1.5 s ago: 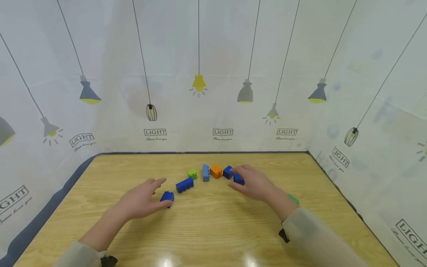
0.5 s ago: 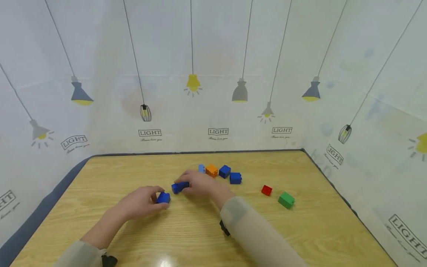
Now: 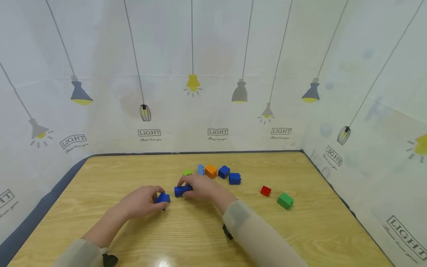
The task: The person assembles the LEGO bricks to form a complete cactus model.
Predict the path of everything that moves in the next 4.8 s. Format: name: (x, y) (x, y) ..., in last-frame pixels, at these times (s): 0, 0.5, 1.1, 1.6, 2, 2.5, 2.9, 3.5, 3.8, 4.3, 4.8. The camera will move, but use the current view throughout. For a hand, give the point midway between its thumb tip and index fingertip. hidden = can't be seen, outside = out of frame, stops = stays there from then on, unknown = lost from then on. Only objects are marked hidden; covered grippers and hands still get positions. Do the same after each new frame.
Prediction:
small dark blue square brick: (163, 200) (164, 199) (176, 201) (190, 205) (200, 209) (206, 213) (207, 214) (210, 217) stops
long dark blue brick: (183, 191) (194, 192) (215, 195) (226, 199) (230, 198) (229, 199) (229, 200) (218, 204) (218, 206) stops
left hand: (170, 197) (171, 198) (180, 199) (192, 203) (200, 207) (206, 211) stops
right hand: (183, 188) (194, 189) (215, 191) (224, 194) (227, 191) (227, 191) (226, 193) (216, 198) (215, 201) (213, 203) (213, 204)

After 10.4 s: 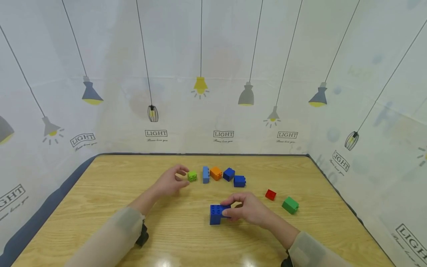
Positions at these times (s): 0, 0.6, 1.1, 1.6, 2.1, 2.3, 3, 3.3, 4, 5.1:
lime green square brick: (192, 177) (192, 176) (191, 175) (185, 172) (185, 173) (185, 173) (187, 174) (188, 177) (196, 188) (213, 205)
left hand: (191, 175) (196, 174) (194, 172) (188, 168) (189, 168) (190, 169) (192, 172) (194, 176) (203, 186) (217, 202)

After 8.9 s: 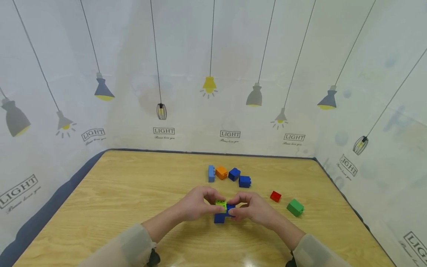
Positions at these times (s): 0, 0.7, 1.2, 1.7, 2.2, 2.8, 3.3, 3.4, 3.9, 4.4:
long light blue brick: (211, 174) (211, 174) (211, 174) (211, 174) (211, 174) (211, 174) (212, 171) (211, 171) (205, 172) (200, 173)
left hand: (225, 201) (225, 201) (225, 201) (225, 200) (218, 189) (214, 173) (215, 171) (215, 170) (204, 170) (202, 171)

